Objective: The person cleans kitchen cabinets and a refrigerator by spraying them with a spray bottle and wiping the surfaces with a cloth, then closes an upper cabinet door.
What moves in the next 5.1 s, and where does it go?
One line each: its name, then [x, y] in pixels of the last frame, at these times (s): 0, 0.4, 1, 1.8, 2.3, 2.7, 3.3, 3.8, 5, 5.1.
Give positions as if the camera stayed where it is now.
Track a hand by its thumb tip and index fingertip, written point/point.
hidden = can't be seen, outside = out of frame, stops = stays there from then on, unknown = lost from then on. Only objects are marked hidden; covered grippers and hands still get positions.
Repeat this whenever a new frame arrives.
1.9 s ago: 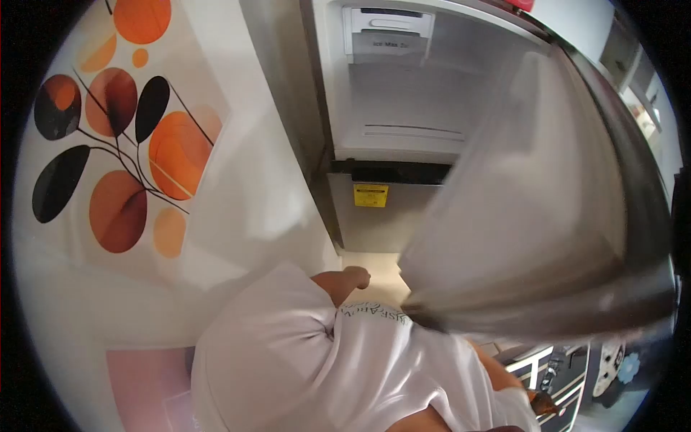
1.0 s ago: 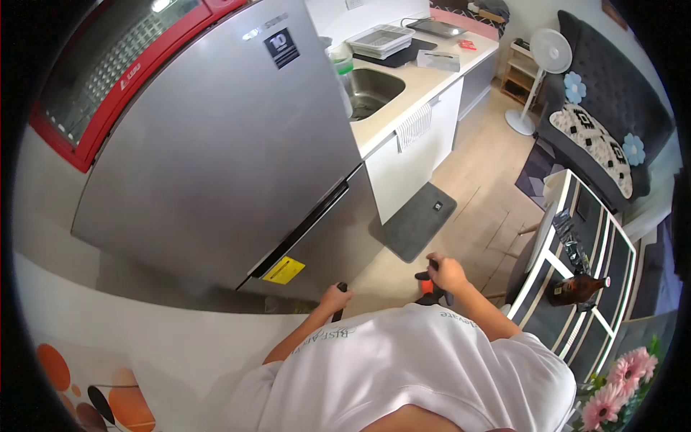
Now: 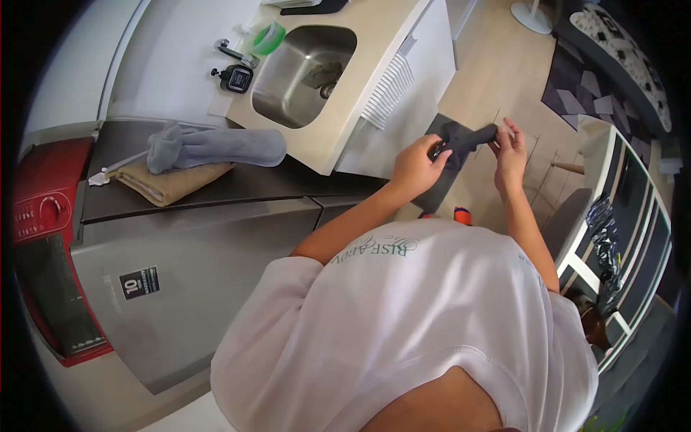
dark spray bottle: [435, 152] [428, 148] [408, 130] [395, 160] [398, 173] [397, 174] [397, 179] [396, 172] [429, 131] [435, 116]
dark gray cleaning cloth: [462, 143] [454, 153] [463, 138] [414, 92] [411, 96] [352, 147] [401, 148] [412, 135] [430, 130] [438, 130]
left hand: [449, 154]/[440, 144] [443, 134]/[436, 139] [415, 113]/[406, 121] [403, 154]/[401, 155] [407, 172]/[403, 174] [407, 172]/[403, 174] [405, 173]/[402, 175] [402, 165]/[401, 166] [436, 130]/[434, 128] [442, 115]/[440, 114]
right hand: [503, 131]/[498, 126] [467, 144]/[455, 142] [475, 131]/[464, 131] [405, 98]/[415, 85] [402, 102]/[411, 89] [344, 159]/[338, 150] [392, 160]/[388, 151] [408, 132]/[418, 124] [437, 121]/[433, 125] [445, 121]/[444, 126]

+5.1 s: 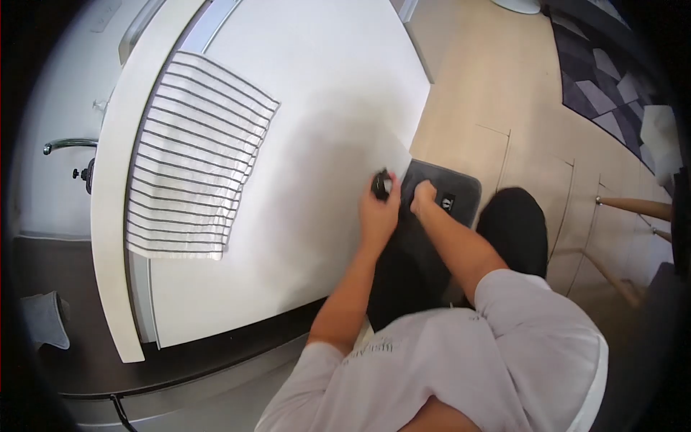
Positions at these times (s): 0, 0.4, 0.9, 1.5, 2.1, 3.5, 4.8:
dark spray bottle: [381, 188] [387, 104] [369, 83] [346, 64] [327, 85] [325, 111] [347, 94]
dark gray cleaning cloth: [415, 198] [468, 148] [442, 56] [365, 21] [346, 24] hidden hidden
left hand: [395, 182]/[392, 179] [401, 86]/[392, 98] [386, 64]/[378, 73] [370, 48]/[345, 47] [347, 66]/[327, 64] [349, 101]/[345, 94] [348, 85]/[356, 106]
right hand: [425, 179]/[425, 187] [465, 135]/[452, 142] [445, 62]/[439, 68] [355, 65]/[352, 28] [335, 54]/[325, 19] outside [430, 115]/[430, 116]

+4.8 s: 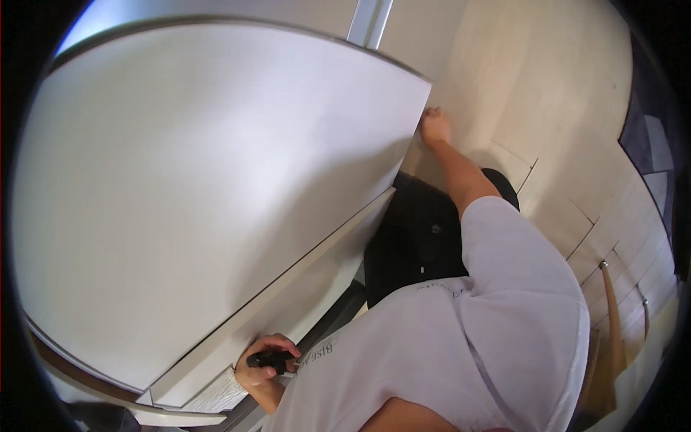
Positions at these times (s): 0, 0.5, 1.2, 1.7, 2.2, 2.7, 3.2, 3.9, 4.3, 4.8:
dark spray bottle: [272, 361] [271, 362] [262, 381] [268, 375] [268, 371] [268, 374] [266, 374] [267, 373] [269, 376] [275, 379]
dark gray cleaning cloth: hidden hidden [81, 387] [81, 387] [81, 387] [81, 387] [81, 387] [89, 384] [135, 286] [118, 342]
left hand: [270, 375]/[285, 343] [273, 378]/[286, 341] [274, 388]/[274, 374] [279, 390]/[279, 372] [282, 387]/[282, 372] [279, 390]/[279, 373] [281, 389]/[279, 372] [279, 383]/[278, 366] [283, 384]/[285, 367] [291, 391]/[295, 369]
right hand: [424, 121]/[424, 119] [479, 100]/[481, 99] unknown

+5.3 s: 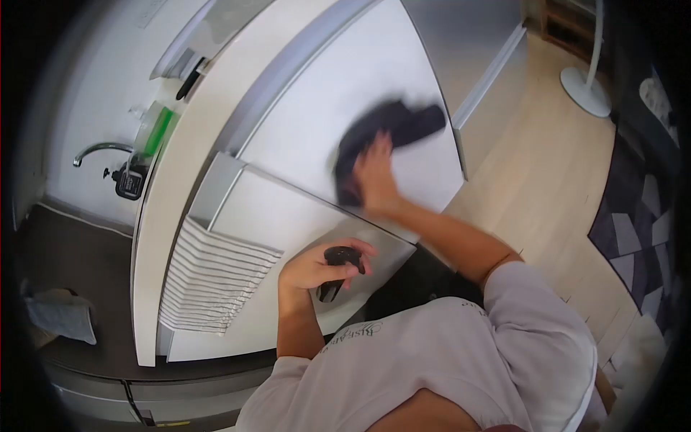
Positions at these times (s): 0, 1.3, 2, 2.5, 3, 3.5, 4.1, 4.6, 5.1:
dark spray bottle: [337, 270] [366, 241] [470, 156] [465, 155] [445, 175] [443, 167] [440, 177] stops
dark gray cleaning cloth: [378, 140] [430, 227] [491, 217] [481, 164] [487, 95] [506, 97] [499, 120] [489, 129] [460, 175]
left hand: [356, 272]/[370, 253] [387, 234]/[391, 225] [486, 155]/[472, 157] [480, 151]/[472, 148] [459, 173]/[454, 169] [456, 169]/[452, 163] [451, 177]/[448, 174] stops
right hand: [347, 188]/[352, 157] [440, 212]/[430, 214] [502, 207]/[496, 206] [482, 170]/[483, 160] [477, 86]/[485, 83] [495, 93]/[507, 84] [498, 106]/[499, 108] [491, 111]/[496, 112] [463, 162]/[470, 162]

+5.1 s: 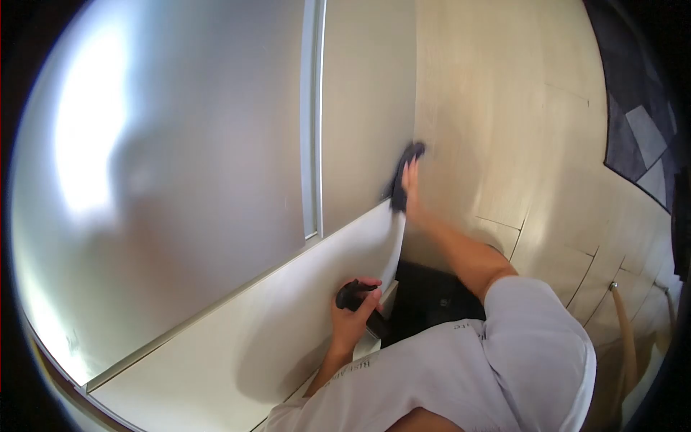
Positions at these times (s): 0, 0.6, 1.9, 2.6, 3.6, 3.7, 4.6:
dark gray cleaning cloth: [406, 175] [336, 32] [367, 189] [363, 239] outside outside [456, 169]
left hand: [377, 291]/[373, 283] [377, 293]/[373, 286] [376, 299]/[370, 292] [374, 297]/[368, 287] [390, 297]/[388, 281] [391, 296]/[389, 279] [392, 293]/[391, 275]
right hand: [399, 166]/[411, 152] [327, 39]/[321, 13] [322, 207]/[319, 202] [337, 192]/[337, 187] outside outside [464, 95]/[461, 93]

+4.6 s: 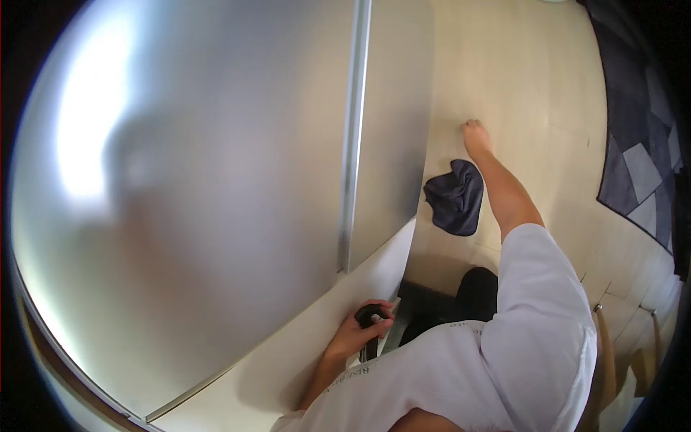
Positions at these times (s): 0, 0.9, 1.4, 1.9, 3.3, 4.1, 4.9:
dark spray bottle: [369, 327] [360, 382] outside outside hidden [302, 411] [306, 401]
left hand: [390, 323]/[390, 307] [379, 389]/[380, 368] outside/[329, 427] outside unknown

